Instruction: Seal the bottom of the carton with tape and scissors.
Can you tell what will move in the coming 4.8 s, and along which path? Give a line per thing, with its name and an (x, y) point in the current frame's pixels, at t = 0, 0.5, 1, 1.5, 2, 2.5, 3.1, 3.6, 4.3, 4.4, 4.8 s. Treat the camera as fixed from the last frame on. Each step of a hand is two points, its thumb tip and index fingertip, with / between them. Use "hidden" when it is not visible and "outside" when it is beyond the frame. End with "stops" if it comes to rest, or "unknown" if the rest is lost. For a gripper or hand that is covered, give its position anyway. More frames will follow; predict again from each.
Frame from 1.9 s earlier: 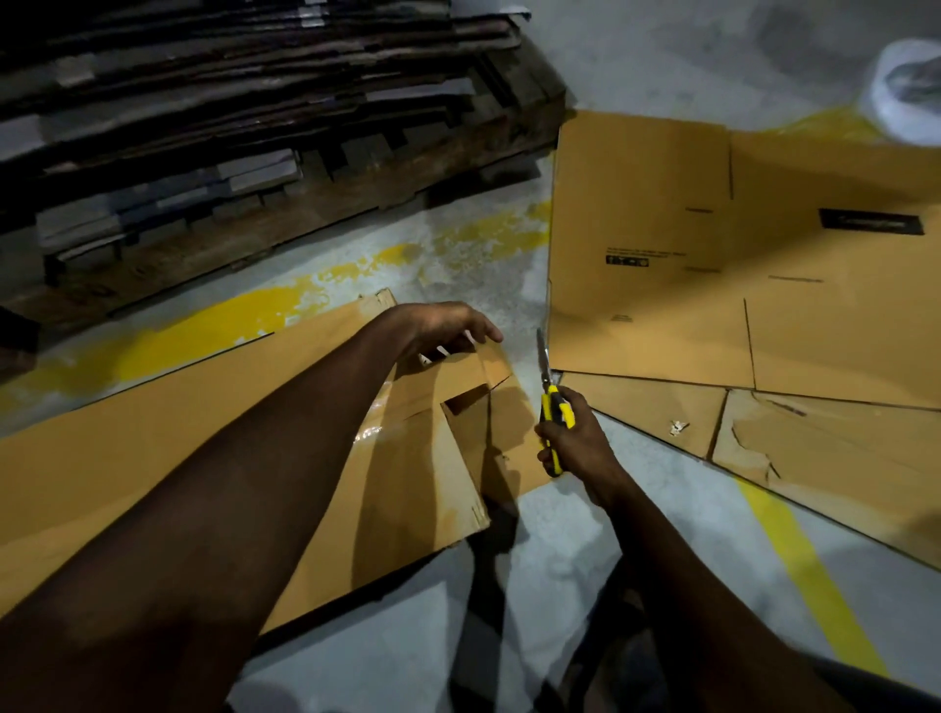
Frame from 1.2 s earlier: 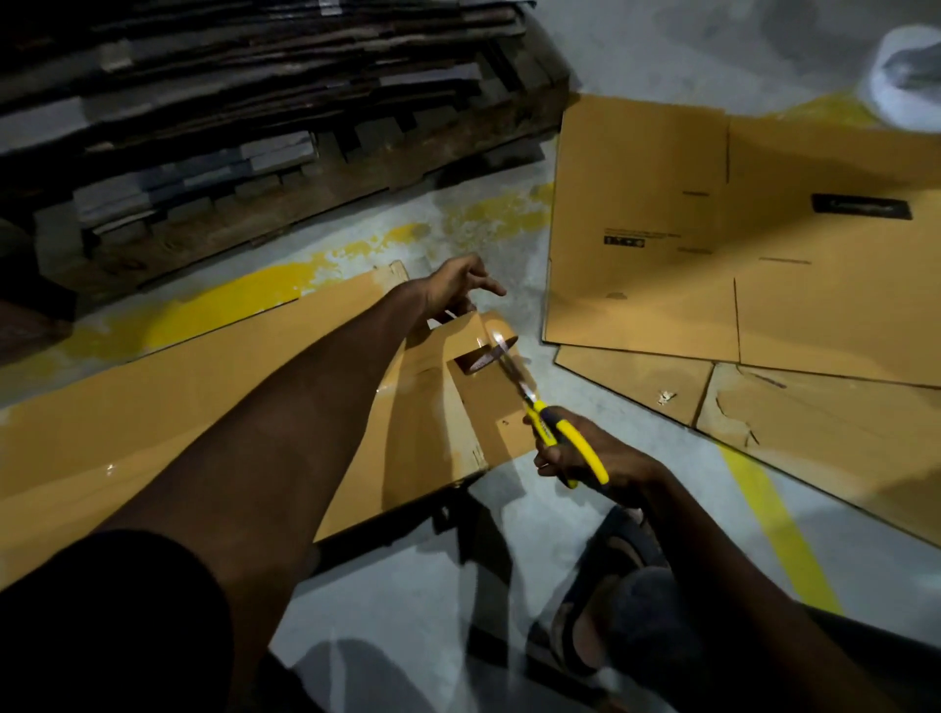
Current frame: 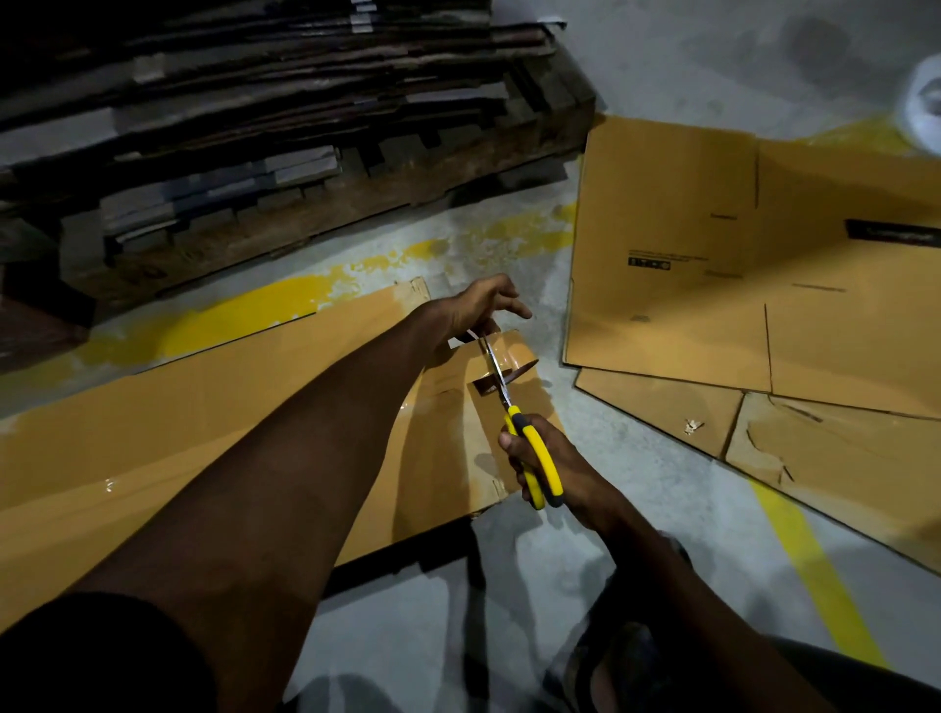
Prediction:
yellow-handled scissors: (515, 419) (514, 435) (542, 388) (360, 408) (362, 422) (362, 422) (362, 422) (362, 422) (450, 357) (434, 353) (328, 372)
brown tape roll: (501, 362) (497, 351) (492, 247) (192, 328) (205, 387) (194, 395) outside outside (24, 570) (31, 572) (3, 557)
brown cardboard carton: (221, 453) (221, 453) (221, 453) (221, 453) (221, 453) (221, 453) (221, 453) (221, 453) (340, 419) (350, 413) (361, 409)
left hand: (507, 288)/(525, 325) (514, 283)/(534, 317) (438, 175)/(486, 184) (94, 261)/(188, 252) (99, 328)/(188, 305) (72, 340)/(159, 316) outside outside (89, 526)/(111, 515) (96, 521)/(121, 510) (69, 499)/(83, 477)
right hand: (496, 437)/(501, 432) (498, 450)/(509, 450) (521, 399)/(539, 402) (351, 429)/(382, 417) (380, 402)/(425, 370) (438, 375)/(462, 384) (394, 404)/(433, 365) (375, 409)/(421, 365) (443, 370)/(480, 329) (420, 384)/(455, 335) (310, 425)/(341, 361)

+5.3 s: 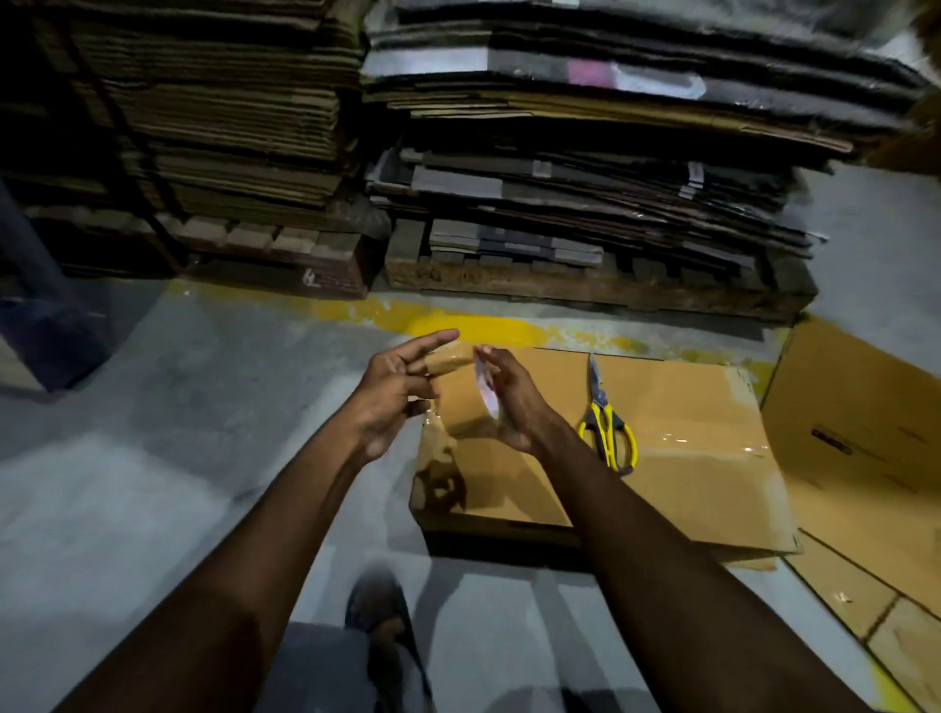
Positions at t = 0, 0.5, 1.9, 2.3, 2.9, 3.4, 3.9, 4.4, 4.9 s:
brown tape roll: (468, 391) (459, 382) (453, 381) (432, 368) (429, 372) (428, 373) (430, 371) (417, 409) (412, 422)
left hand: (436, 390)/(461, 338) (424, 345)/(437, 319) (416, 348)/(416, 341) (436, 320)/(439, 320) (442, 337)/(447, 335) (448, 337)/(450, 336) (448, 343)/(447, 339) (448, 342)/(444, 343) (392, 369)/(395, 374)
right hand: (468, 352)/(458, 363) (462, 370)/(449, 357) (446, 392)/(464, 351) (428, 351)/(435, 374) (424, 354)/(427, 370) (423, 353)/(426, 372) (423, 360)/(422, 377) (418, 383)/(422, 410) (414, 392)/(431, 418)

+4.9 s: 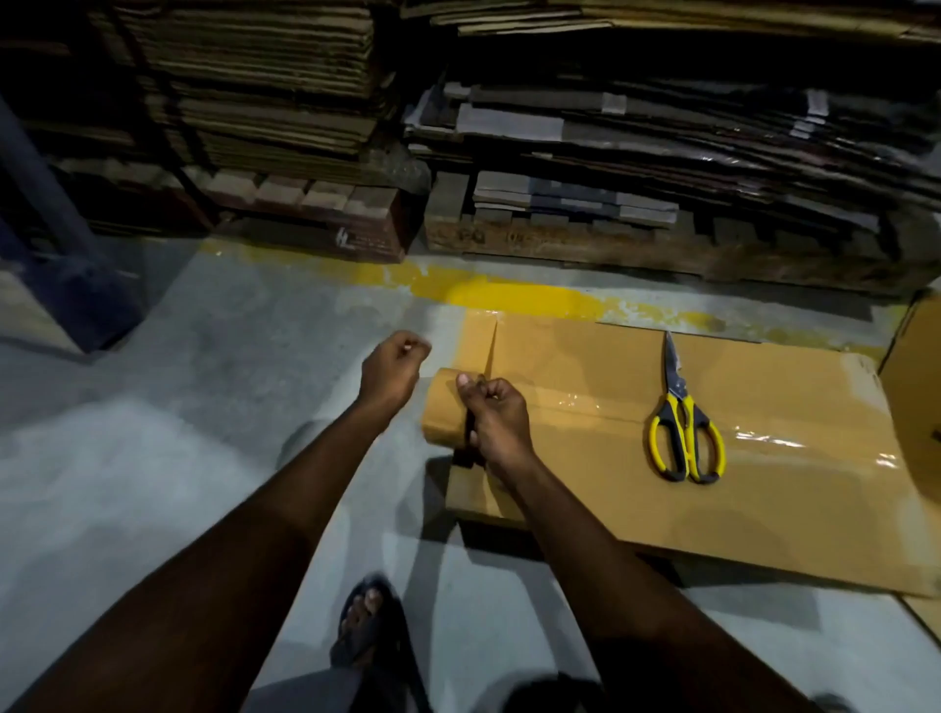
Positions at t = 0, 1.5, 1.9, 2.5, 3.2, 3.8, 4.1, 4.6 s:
brown tape roll: (450, 409) (428, 463) (416, 503) (429, 521) (424, 561) stops
left hand: (429, 344)/(432, 349) (432, 432)/(426, 448) (429, 473)/(417, 496) (432, 487)/(432, 501) (440, 514)/(424, 525) (438, 524)/(426, 504) (435, 515)/(416, 496) (439, 525)/(445, 508)
right hand: (454, 373)/(473, 404) (489, 494)/(501, 419) (489, 490)/(498, 414) (487, 493)/(499, 416) (480, 489)/(460, 432) (479, 487)/(462, 431) (478, 493)/(464, 431) (644, 455)/(657, 431)

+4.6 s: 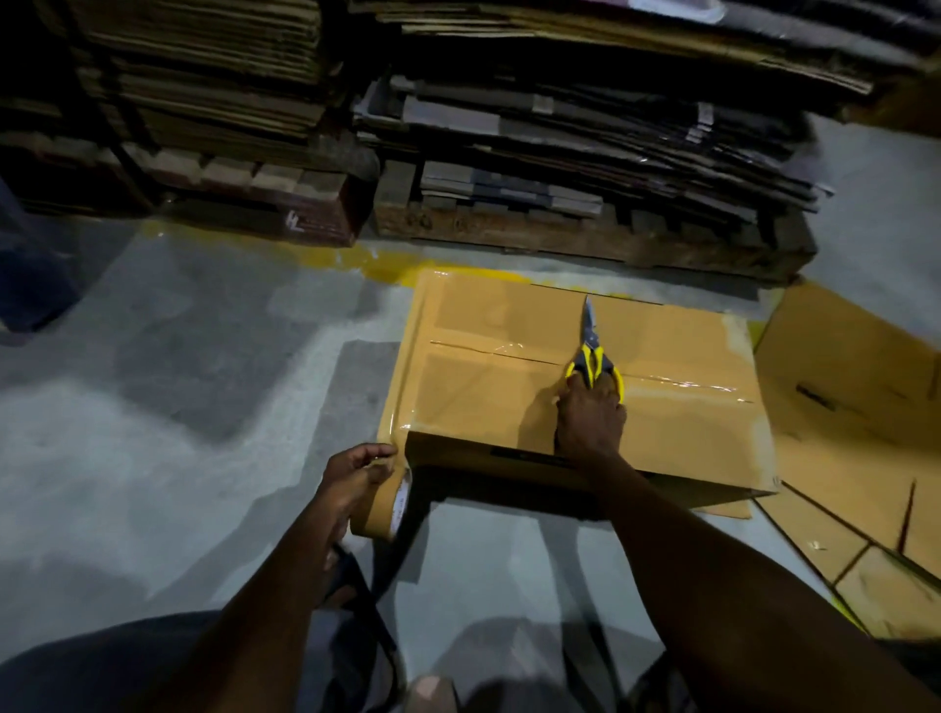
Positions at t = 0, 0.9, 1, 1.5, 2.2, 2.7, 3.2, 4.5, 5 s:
yellow-handled scissors: (591, 357) (440, 444) (465, 461) (456, 483) (442, 472) (445, 492) (490, 385) (492, 372) (492, 372)
brown tape roll: (382, 503) (375, 507) (375, 507) (375, 508) (375, 509) (364, 524) (338, 434) (324, 375) (322, 371)
left hand: (391, 467)/(396, 453) (384, 475)/(395, 462) (384, 475)/(395, 462) (383, 476)/(395, 463) (382, 478)/(393, 465) (375, 498)/(389, 488) (343, 399)/(366, 382) (323, 342)/(354, 322) (322, 334)/(351, 316)
right hand: (565, 401)/(576, 382) (446, 490)/(454, 451) (467, 499)/(472, 466) (450, 509)/(460, 489) (440, 492)/(446, 475) (446, 520)/(451, 490) (507, 408)/(512, 380) (400, 436)/(413, 394) (389, 437)/(401, 414)

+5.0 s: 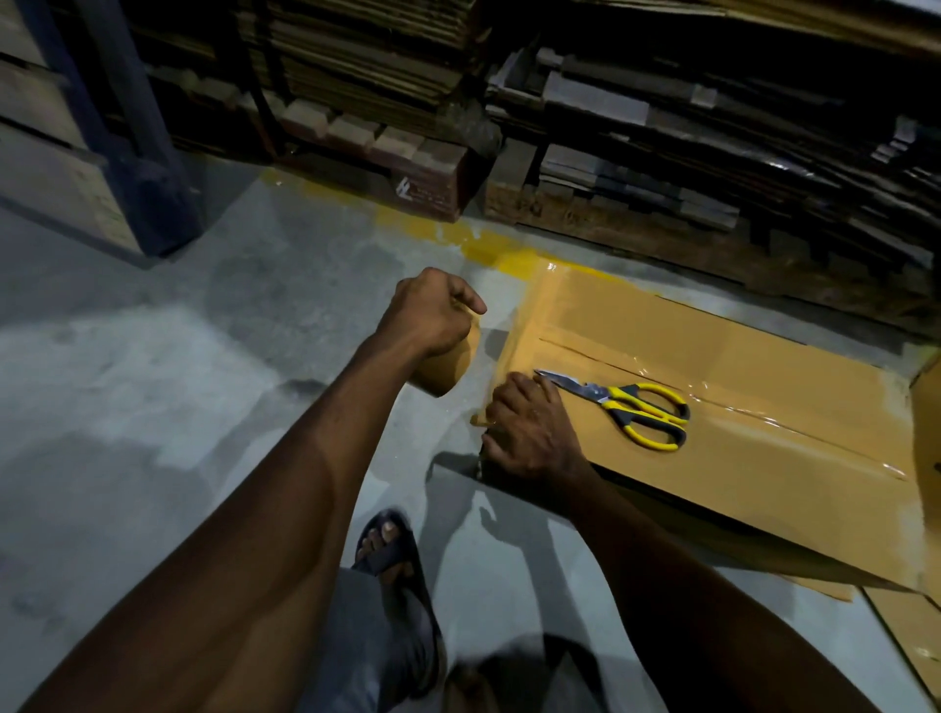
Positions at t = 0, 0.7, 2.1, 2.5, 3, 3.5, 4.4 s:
brown tape roll: (445, 356) (478, 332) (489, 318) (483, 319) (472, 314) (469, 323) (469, 323)
left hand: (453, 318)/(484, 303) (476, 293)/(506, 274) (486, 290)/(507, 267) (479, 291)/(502, 267) (470, 288)/(503, 264) stops
right hand: (486, 432)/(498, 409) (490, 347)/(506, 353) (543, 264)/(553, 272) (533, 268)/(544, 283) (490, 367)/(503, 364) (492, 426)/(490, 418) (492, 427)/(477, 385)

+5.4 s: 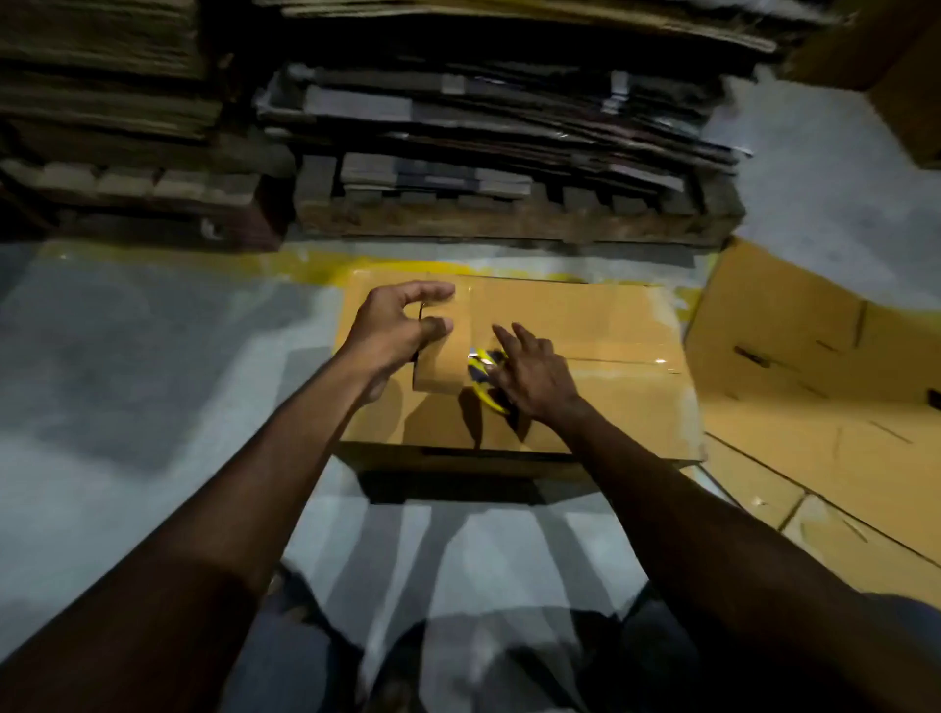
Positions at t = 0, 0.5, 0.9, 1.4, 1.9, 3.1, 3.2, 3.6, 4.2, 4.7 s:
brown tape roll: (443, 348) (698, 296) (697, 305) (702, 312) (701, 312) (743, 430) (745, 434) (749, 475) (745, 483) (721, 494)
left hand: (448, 319)/(453, 285) (705, 258)/(703, 254) (685, 267)/(690, 272) (639, 297)/(662, 283) (642, 295)/(638, 299) (649, 289)/(643, 288) stops
right hand: (490, 367)/(499, 327) (711, 331)/(696, 312) (704, 308)/(700, 312) (718, 289)/(707, 307) (712, 291)/(710, 313) (752, 407)/(743, 433) (756, 415)/(745, 444) (750, 430)/(749, 468) (751, 446)/(766, 478) (727, 458)/(739, 490)

